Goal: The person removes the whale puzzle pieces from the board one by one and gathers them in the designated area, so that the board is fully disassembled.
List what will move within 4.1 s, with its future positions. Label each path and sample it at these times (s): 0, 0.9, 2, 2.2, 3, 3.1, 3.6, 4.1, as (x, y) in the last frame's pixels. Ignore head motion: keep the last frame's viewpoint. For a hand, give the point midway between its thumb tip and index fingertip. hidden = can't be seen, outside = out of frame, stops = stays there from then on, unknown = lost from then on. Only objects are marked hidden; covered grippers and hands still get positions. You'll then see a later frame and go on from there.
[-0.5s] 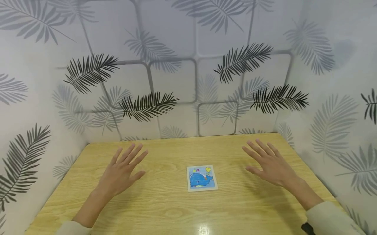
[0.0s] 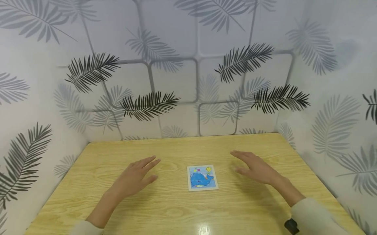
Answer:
left hand: (162, 164) (192, 179) stops
right hand: (231, 157) (201, 163) (195, 165) stops

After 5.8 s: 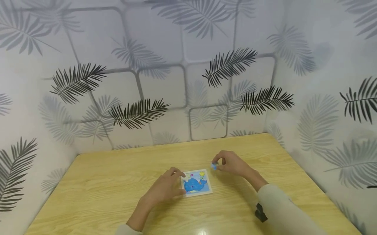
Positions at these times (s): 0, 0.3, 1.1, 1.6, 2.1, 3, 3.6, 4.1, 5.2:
light blue corner puzzle piece: (214, 166) (220, 166) (222, 172) hidden hidden (222, 172) stops
puzzle piece with pink spot: (195, 175) (195, 175) (195, 175) (194, 174) (194, 174) (233, 170) (235, 169) hidden (235, 169)
right hand: (214, 162) (219, 161) (218, 165) (192, 171) (192, 173) (231, 167) (233, 168) (211, 164) (199, 173)

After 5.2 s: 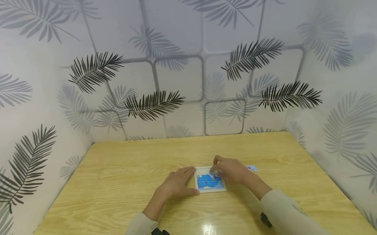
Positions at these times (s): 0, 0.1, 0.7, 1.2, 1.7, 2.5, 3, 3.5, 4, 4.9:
puzzle piece with yellow sun: (216, 172) (217, 171) (246, 164) (264, 165) (267, 168) stops
blue whale head puzzle piece: (202, 180) (202, 180) (202, 180) (202, 180) (202, 180) (202, 180) (203, 178) (206, 177) (202, 174) (223, 168)
right hand: (213, 170) (215, 168) (243, 160) (260, 161) (261, 161) (207, 169) (201, 174) (203, 171) (203, 170) (222, 161)

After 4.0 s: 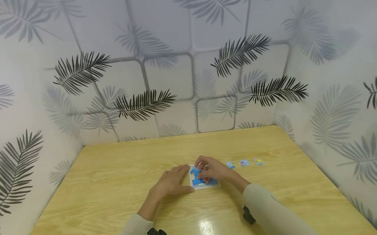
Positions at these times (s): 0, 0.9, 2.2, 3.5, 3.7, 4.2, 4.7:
blue whale head puzzle piece: (196, 172) (216, 165) (234, 176) stops
blue whale body puzzle piece: (204, 176) (204, 176) (204, 176) (203, 175) (203, 174) (203, 172) (220, 164)
right hand: (197, 167) (215, 158) (226, 165) (203, 170) (203, 169) (203, 166) (219, 160)

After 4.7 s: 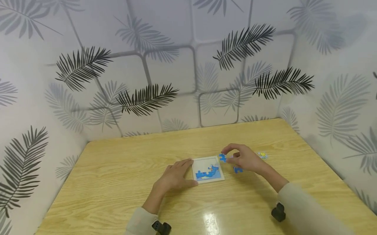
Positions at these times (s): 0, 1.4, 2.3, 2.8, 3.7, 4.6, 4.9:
blue whale body puzzle piece: (223, 158) (253, 168) stops
whale tail puzzle piece: (214, 168) (214, 168) (214, 168) (224, 161) (267, 160) hidden hidden
right hand: (222, 154) (244, 159) (213, 164) (223, 158) (263, 157) (249, 157) (235, 155)

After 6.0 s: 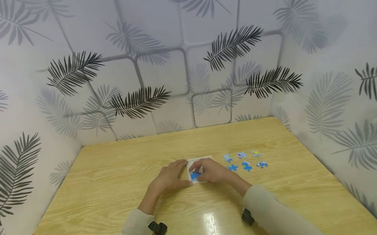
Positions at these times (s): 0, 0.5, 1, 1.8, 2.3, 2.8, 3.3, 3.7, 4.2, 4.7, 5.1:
whale mouth corner puzzle piece: (195, 176) (196, 175) (196, 175) (201, 171) (231, 168) (236, 180) (236, 182) (236, 182) hidden hidden hidden
right hand: (194, 170) (195, 172) (195, 173) (201, 166) (229, 165) (233, 176) (219, 167) (203, 168) (201, 171) stops

